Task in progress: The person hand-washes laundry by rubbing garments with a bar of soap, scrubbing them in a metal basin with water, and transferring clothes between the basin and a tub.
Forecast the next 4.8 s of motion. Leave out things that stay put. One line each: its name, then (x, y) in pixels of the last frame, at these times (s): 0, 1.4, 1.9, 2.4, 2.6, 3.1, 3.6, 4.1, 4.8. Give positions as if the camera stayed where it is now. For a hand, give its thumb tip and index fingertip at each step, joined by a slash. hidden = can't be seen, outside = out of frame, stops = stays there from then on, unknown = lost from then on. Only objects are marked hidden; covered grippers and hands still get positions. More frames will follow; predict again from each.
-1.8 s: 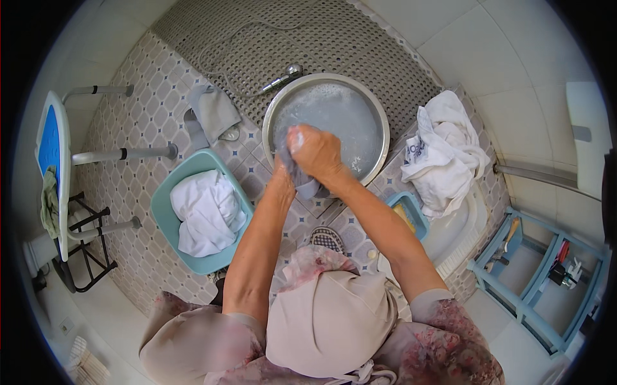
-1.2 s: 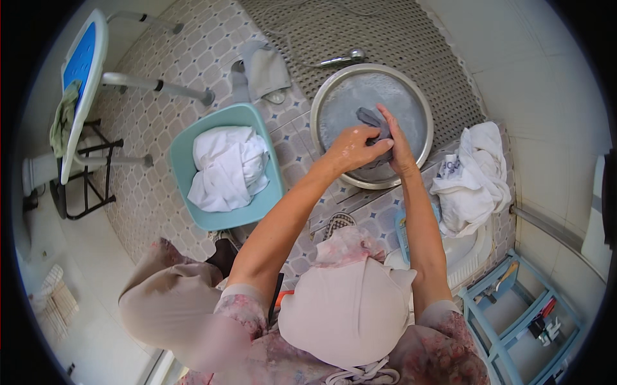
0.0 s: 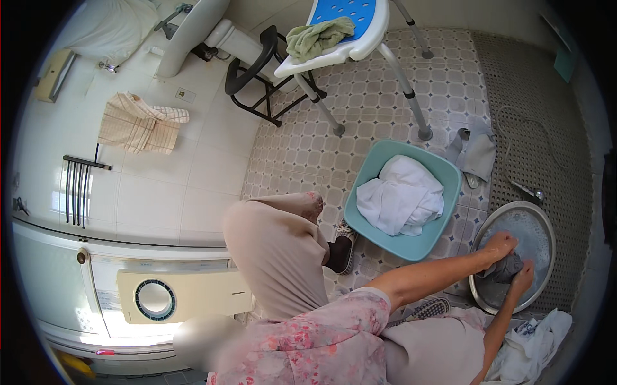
small gray garment: (505, 267) (511, 266) (511, 287) (499, 263) (503, 269) (496, 264) (506, 267) (512, 272) (495, 265)
left hand: (516, 241)/(512, 248) (515, 263)/(515, 249) (496, 277)/(504, 261) (506, 245)/(504, 248) (496, 235)/(502, 246) (502, 245)/(503, 235) (509, 235)/(507, 227) (516, 269)/(518, 259) (505, 243)/(505, 253)
right hand: (528, 258)/(525, 262) (513, 268)/(520, 264) (525, 285)/(537, 269) (503, 268)/(510, 254) (491, 246)/(494, 245) (519, 260)/(521, 261) (533, 270)/(537, 267) (504, 275)/(519, 266) (493, 267)/(508, 261)

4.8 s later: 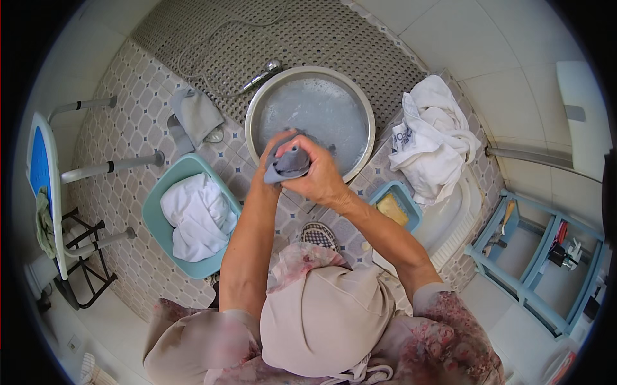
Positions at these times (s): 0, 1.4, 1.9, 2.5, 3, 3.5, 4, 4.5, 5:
small gray garment: (288, 164) (295, 171) (299, 153) (306, 149) (298, 152) (290, 168) (295, 163) (295, 158) (295, 155)
left hand: (279, 136)/(293, 137) (285, 130)/(297, 138) (282, 149)/(307, 137) (312, 144)/(319, 153) (294, 164)/(281, 145) (266, 142)/(282, 138) (273, 150)/(277, 139) (338, 181)/(336, 179) (244, 164)/(229, 148)
right hand: (277, 178)/(281, 155) (297, 180)/(295, 161) (338, 118)/(313, 114) (297, 120)/(299, 113) (290, 133)/(287, 126) (293, 178)/(282, 157) (306, 139)/(302, 139) (315, 139)/(302, 149) (310, 126)/(303, 133)

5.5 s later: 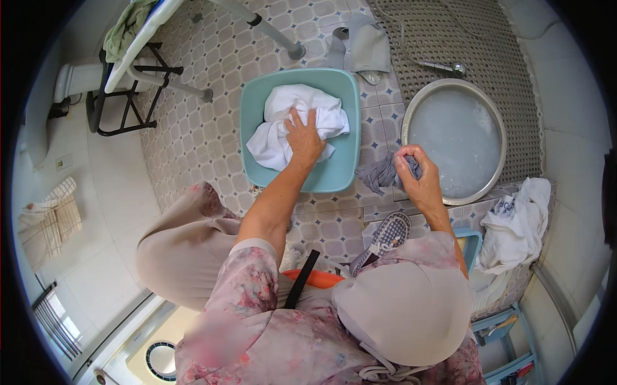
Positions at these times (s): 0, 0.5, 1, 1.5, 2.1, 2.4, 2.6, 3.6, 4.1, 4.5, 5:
small gray garment: (386, 171) (344, 163) (323, 165) (328, 165) stops
plain white garment: (292, 125) (245, 99) (225, 59) (408, 99) (403, 70) (375, 47) (367, 46) (460, 96) (477, 151) (455, 156) (437, 151)
black speckled garment: hidden (292, 104) (300, 74) (454, 145) (481, 154) (481, 145) (451, 142) (463, 132) (485, 161) (519, 159) (464, 134)
left hand: (322, 143)/(309, 111) (229, 95)/(234, 78) (201, 65)/(221, 44) (368, 63)/(386, 61) (340, 32)/(348, 26) (313, 19)/(321, 7) (293, 18)/(306, 6) (371, 56)/(391, 52) (438, 152)/(444, 132) (429, 175)/(434, 159) (432, 177)/(430, 162)
right hand: (399, 158)/(400, 157) (352, 160)/(357, 149) (321, 164)/(335, 117) (480, 145)/(470, 136) (512, 177)/(508, 169) (512, 184)/(508, 177) (494, 169)/(492, 168) (438, 147)/(448, 134) (492, 164)/(496, 153) (530, 172)/(537, 153) (477, 138)/(481, 121)

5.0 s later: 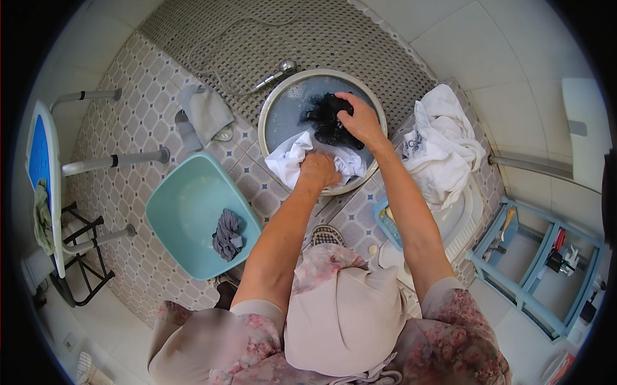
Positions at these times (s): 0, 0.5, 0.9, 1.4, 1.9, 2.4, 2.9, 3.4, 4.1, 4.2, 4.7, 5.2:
plain white garment: (304, 161) (323, 159) (337, 173) stops
black speckled garment: (330, 119) (328, 112) (320, 126) (303, 151) (321, 142) (327, 133) (322, 133) (316, 136) (327, 117) (336, 116) (317, 135) (324, 144)
yellow soap bar: (389, 214) (389, 214) (389, 214) (389, 214) (389, 214) (389, 214) (389, 214) (389, 214) (389, 214) (389, 214) (389, 214) (405, 216)
left hand: (335, 172)/(327, 161) (339, 168)/(330, 154) (299, 110)/(316, 118) (295, 131)/(306, 130) (298, 158)/(269, 130) (295, 153)/(289, 147) (246, 121)/(257, 124) (231, 135)/(224, 122) (217, 132)/(227, 107) (229, 134)/(244, 106) (289, 201)/(275, 173) (311, 156)/(309, 134)
right hand: (342, 113)/(337, 96) (334, 123)/(337, 103) (317, 125)/(316, 112) (309, 110)/(310, 112) (349, 152)/(354, 123) (374, 137)/(368, 131) (383, 117)/(378, 112) (394, 129)/(384, 127) (450, 79)/(447, 62) (458, 77)/(455, 61) (408, 206)/(409, 201) (403, 226)/(406, 204)

